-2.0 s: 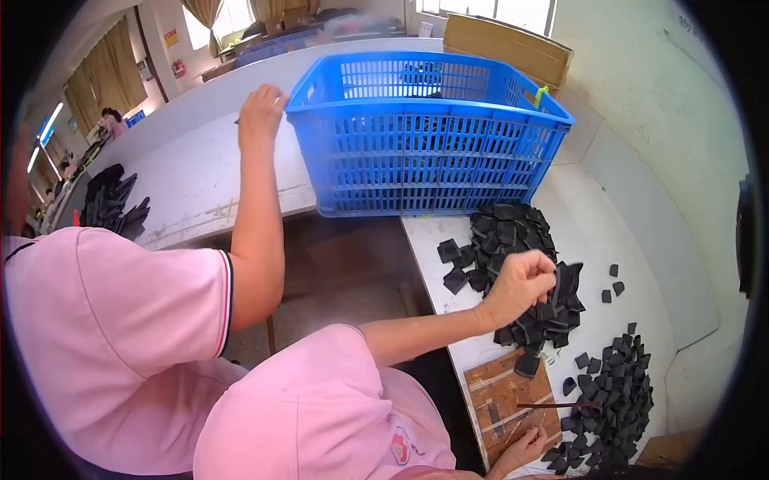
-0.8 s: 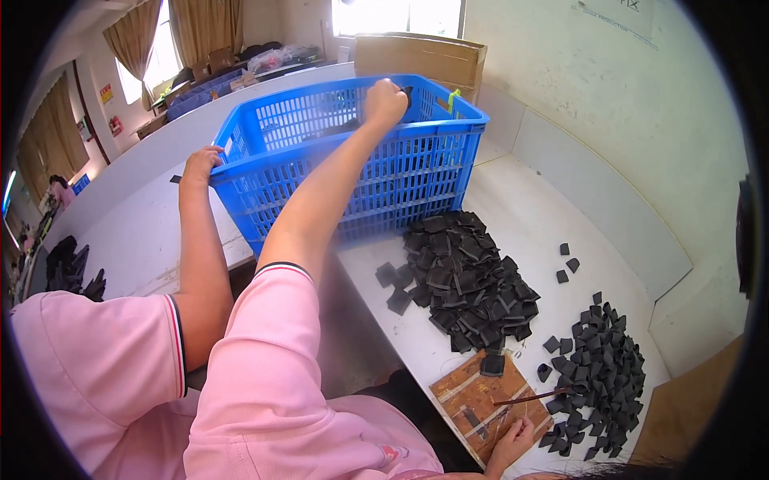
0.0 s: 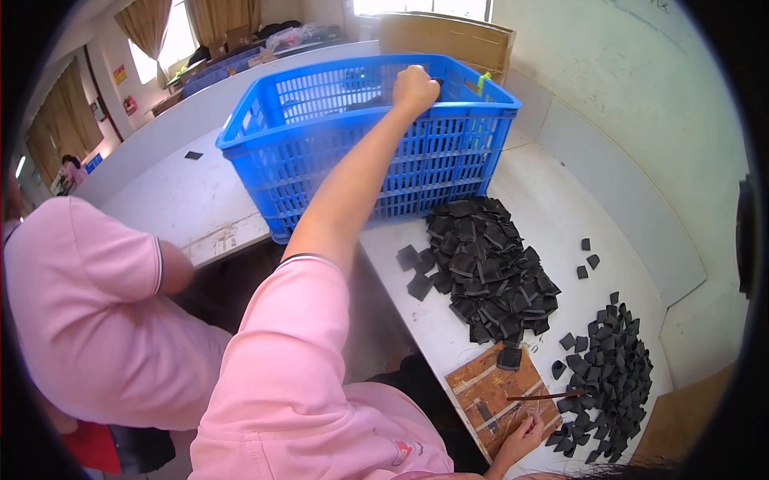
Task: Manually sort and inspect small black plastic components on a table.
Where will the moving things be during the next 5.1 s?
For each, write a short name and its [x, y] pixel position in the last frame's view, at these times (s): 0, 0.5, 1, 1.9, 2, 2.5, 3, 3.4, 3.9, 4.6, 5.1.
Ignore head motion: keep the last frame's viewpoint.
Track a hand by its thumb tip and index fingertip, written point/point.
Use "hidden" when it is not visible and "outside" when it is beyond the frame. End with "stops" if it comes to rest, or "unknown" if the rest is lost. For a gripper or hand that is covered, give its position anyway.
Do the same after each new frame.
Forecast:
small black sleeve piece: [437, 88] hidden hidden [515, 398] [521, 412] [526, 411] [536, 410] [559, 386] [567, 384] [569, 374] [561, 377]
left hand: [428, 83]/[427, 83] [432, 86]/[429, 86] [431, 83]/[430, 85] [499, 397]/[499, 395] [504, 413]/[505, 411] [520, 405]/[524, 395] [534, 395]/[544, 386] [560, 378]/[564, 371] [565, 377]/[569, 373] [563, 352]/[570, 354] [557, 368]/[566, 364]
right hand: [532, 419]/[533, 416] [526, 418]/[529, 414] [521, 417]/[531, 412] [499, 433]/[514, 431] [501, 426]/[519, 422] [524, 420]/[536, 415] [552, 408]/[538, 419] [574, 382]/[558, 396] [559, 391]/[574, 388] [567, 390]/[576, 389] [559, 389]/[565, 392]

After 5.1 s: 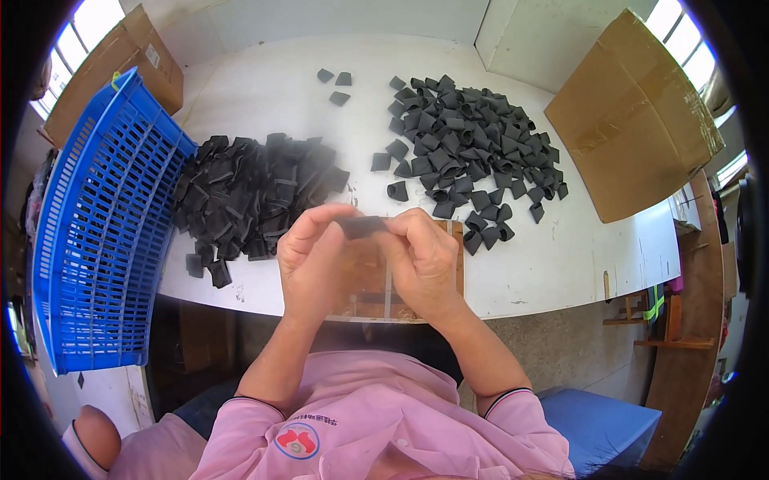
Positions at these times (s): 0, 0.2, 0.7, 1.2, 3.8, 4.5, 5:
small black sleeve piece: [361, 226] [361, 231] [376, 232] [360, 246] hidden hidden hidden
small black sleeve piece: [333, 234] [333, 234] [333, 234] [333, 234] [80, 145] [175, 210] [364, 298]
left hand: [336, 229]/[348, 211] [357, 252]/[356, 215] [350, 255]/[350, 250] [345, 261]/[336, 260] [66, 146]/[49, 143] [206, 217]/[194, 204] [363, 318]/[345, 278]
right hand: [379, 234]/[389, 229] [380, 235]/[387, 232] [378, 264]/[380, 270] [389, 243]/[380, 244] [417, 268]/[415, 265] [415, 273]/[413, 270] [375, 289]/[372, 284]

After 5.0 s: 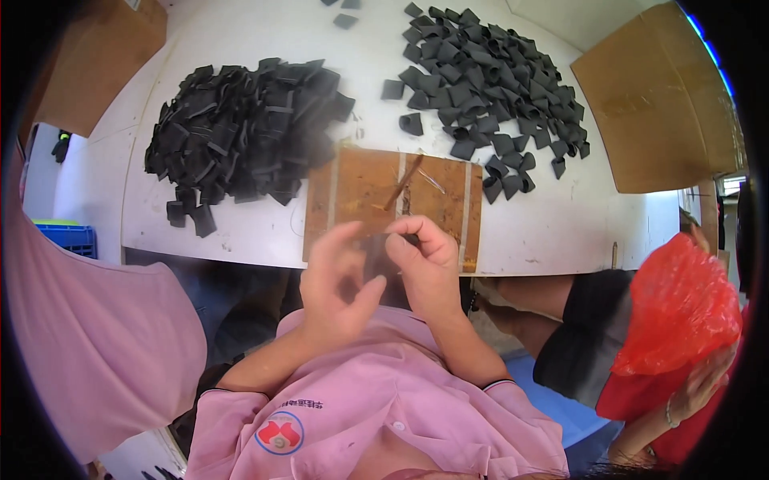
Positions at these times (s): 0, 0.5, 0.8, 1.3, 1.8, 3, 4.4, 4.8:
small black sleeve piece: [377, 254] [386, 248] [388, 243] [392, 234] [399, 177] [398, 168] hidden hidden
left hand: [374, 276]/[354, 228] [383, 256]/[379, 258] [385, 251]/[385, 246] [379, 230]/[380, 215] [366, 171]/[393, 147] [388, 174]/[392, 156] [338, 79]/[329, 69] [322, 101]/[324, 96]
right hand: [390, 241]/[386, 235] [401, 240]/[412, 226] [394, 249]/[402, 238] [413, 230]/[406, 233] [422, 141]/[408, 176] [415, 182]/[424, 176] [493, 162]/[474, 155] [429, 233]/[418, 231]

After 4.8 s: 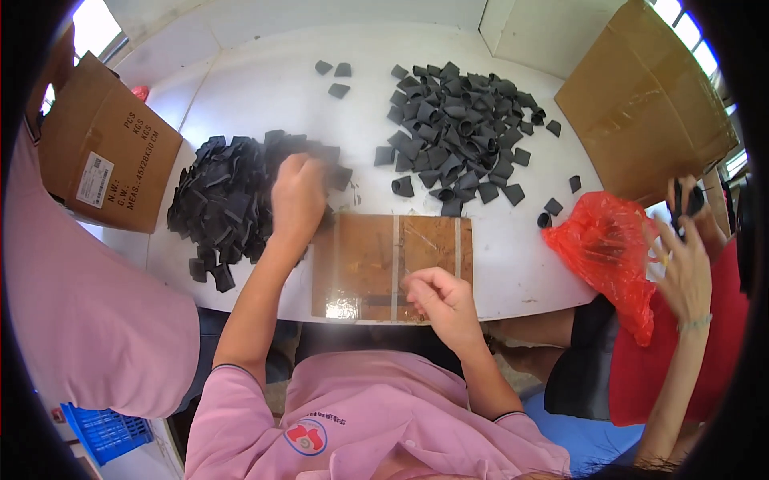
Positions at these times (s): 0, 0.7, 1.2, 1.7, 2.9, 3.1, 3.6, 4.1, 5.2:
small black sleeve piece: [322, 172] [390, 282] [380, 269] [380, 262] [385, 235] [391, 240] [371, 239] [362, 237] hidden
left hand: [317, 172]/[319, 168] [370, 281]/[372, 277] [364, 276]/[361, 272] [366, 276]/[360, 264] [366, 234]/[356, 193] [377, 240]/[379, 212] [335, 236]/[341, 230] [333, 233]/[339, 228] [348, 177]/[341, 172]
right hand: [415, 284]/[407, 283] [399, 271]/[389, 268] [390, 279]/[390, 275] [388, 273]/[390, 265] [404, 218]/[406, 216] [380, 260]/[401, 222] [389, 249]/[394, 238] [381, 246]/[387, 237] [453, 228]/[435, 232]

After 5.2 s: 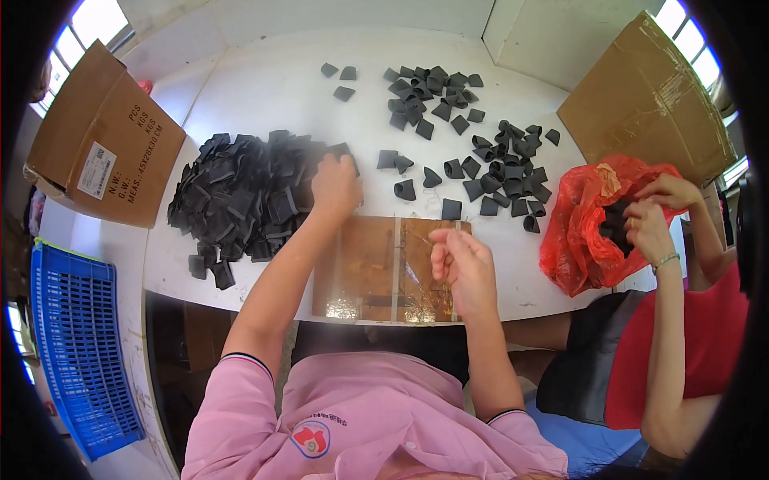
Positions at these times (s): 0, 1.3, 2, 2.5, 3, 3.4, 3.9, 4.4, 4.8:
small black sleeve piece: [341, 156] [383, 283] [387, 271] [373, 229] [398, 241] [392, 227] [368, 226] [379, 231] [370, 227]
left hand: [351, 179]/[345, 175] [379, 294]/[379, 291] [359, 262]/[362, 240] [350, 221]/[364, 202] [378, 237]/[386, 212] [382, 233]/[395, 216] [332, 224]/[343, 211] [351, 224]/[362, 219] [341, 217]/[352, 216]
right hand: [455, 231]/[437, 235] [389, 295]/[396, 282] [399, 255]/[398, 274] [391, 205]/[387, 232] [403, 221]/[405, 219] [389, 241]/[402, 237] [387, 239]/[394, 231] [393, 245]/[399, 239] [388, 241]/[398, 241]

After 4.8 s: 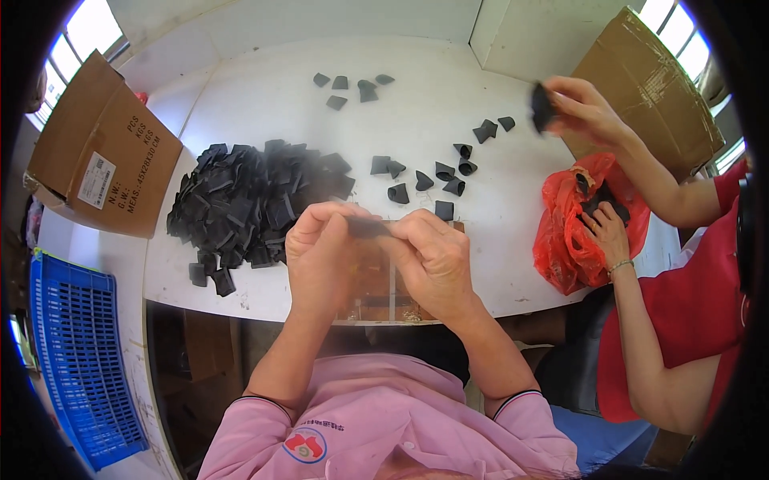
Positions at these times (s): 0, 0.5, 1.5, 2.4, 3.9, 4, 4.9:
small black sleeve piece: hidden hidden [350, 227] [389, 282] [370, 274] [368, 271] [384, 292]
left hand: [338, 219]/[349, 217] [349, 229]/[359, 215] [343, 243]/[341, 241] [374, 295]/[375, 297] [371, 282]/[369, 279] [361, 285]/[361, 284] [363, 287]/[365, 277]
right hand: [384, 240]/[394, 240] [385, 243]/[393, 232] [390, 276]/[393, 268] [390, 288]/[402, 272] [375, 287]/[382, 274] [376, 288]/[379, 275] [394, 274]/[397, 294]

